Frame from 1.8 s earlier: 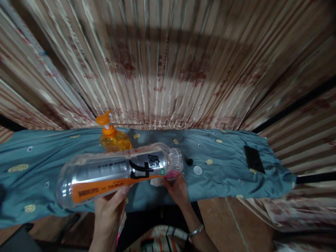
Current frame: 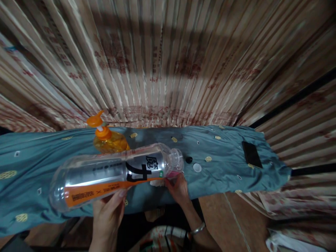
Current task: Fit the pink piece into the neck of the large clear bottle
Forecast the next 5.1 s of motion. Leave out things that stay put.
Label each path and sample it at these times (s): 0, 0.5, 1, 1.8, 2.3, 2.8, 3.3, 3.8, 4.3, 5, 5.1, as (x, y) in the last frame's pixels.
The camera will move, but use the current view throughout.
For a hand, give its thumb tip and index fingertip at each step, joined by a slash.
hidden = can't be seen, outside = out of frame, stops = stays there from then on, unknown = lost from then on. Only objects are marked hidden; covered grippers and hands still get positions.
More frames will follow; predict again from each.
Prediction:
left hand: (129, 186)/(111, 168) (124, 182)/(114, 173) (125, 180)/(115, 173) (126, 183)/(115, 168) (126, 183)/(114, 167) (127, 181)/(114, 165) (126, 181)/(114, 169) (126, 180)/(115, 174) stops

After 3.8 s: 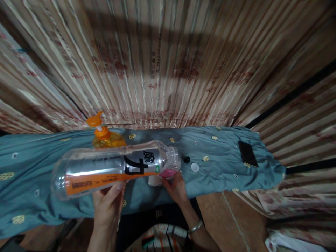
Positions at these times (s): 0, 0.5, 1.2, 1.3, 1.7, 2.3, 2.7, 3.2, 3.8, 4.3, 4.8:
left hand: (124, 177)/(114, 172) (123, 177)/(114, 172) (122, 178)/(114, 173) (122, 178)/(114, 172) (124, 178)/(116, 173) (124, 182)/(115, 181) (133, 181)/(119, 170) (134, 179)/(121, 182) (133, 177)/(121, 176) (132, 177)/(120, 167) (131, 175)/(122, 172)

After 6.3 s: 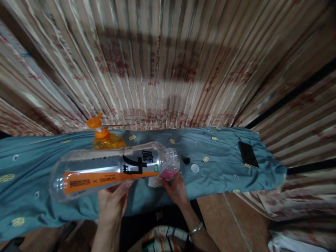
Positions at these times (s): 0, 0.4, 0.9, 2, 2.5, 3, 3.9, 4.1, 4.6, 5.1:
left hand: (134, 176)/(123, 171) (133, 176)/(124, 174) (131, 177)/(120, 173) (132, 177)/(120, 172) (130, 177)/(120, 173) (134, 179)/(124, 175) (136, 179)/(123, 179) (135, 179)/(124, 175) (135, 178)/(124, 177) (135, 178)/(125, 174)

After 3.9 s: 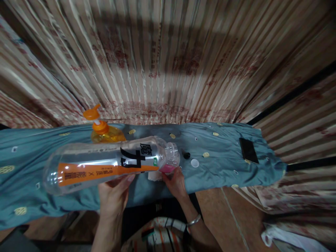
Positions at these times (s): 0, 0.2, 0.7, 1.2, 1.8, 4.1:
right hand: (164, 172)/(168, 167) (163, 172)/(168, 167) (163, 172)/(167, 167) (163, 172)/(167, 168) (164, 172)/(167, 169) (163, 171)/(175, 155)

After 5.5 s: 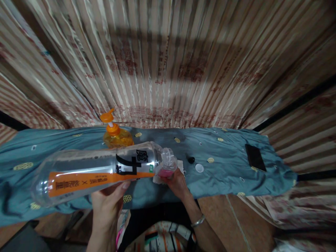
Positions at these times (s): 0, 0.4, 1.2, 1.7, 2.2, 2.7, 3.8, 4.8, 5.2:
large clear bottle with silver and orange label: (104, 170) (105, 168) (106, 165) stops

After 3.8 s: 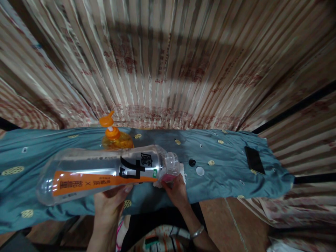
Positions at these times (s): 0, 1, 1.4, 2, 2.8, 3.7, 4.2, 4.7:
left hand: (133, 178)/(122, 171) (133, 180)/(117, 169) (133, 180)/(117, 170) (131, 179)/(117, 168) (132, 180)/(119, 172) (129, 182)/(118, 172) (130, 180)/(124, 175) (130, 179)/(124, 178)

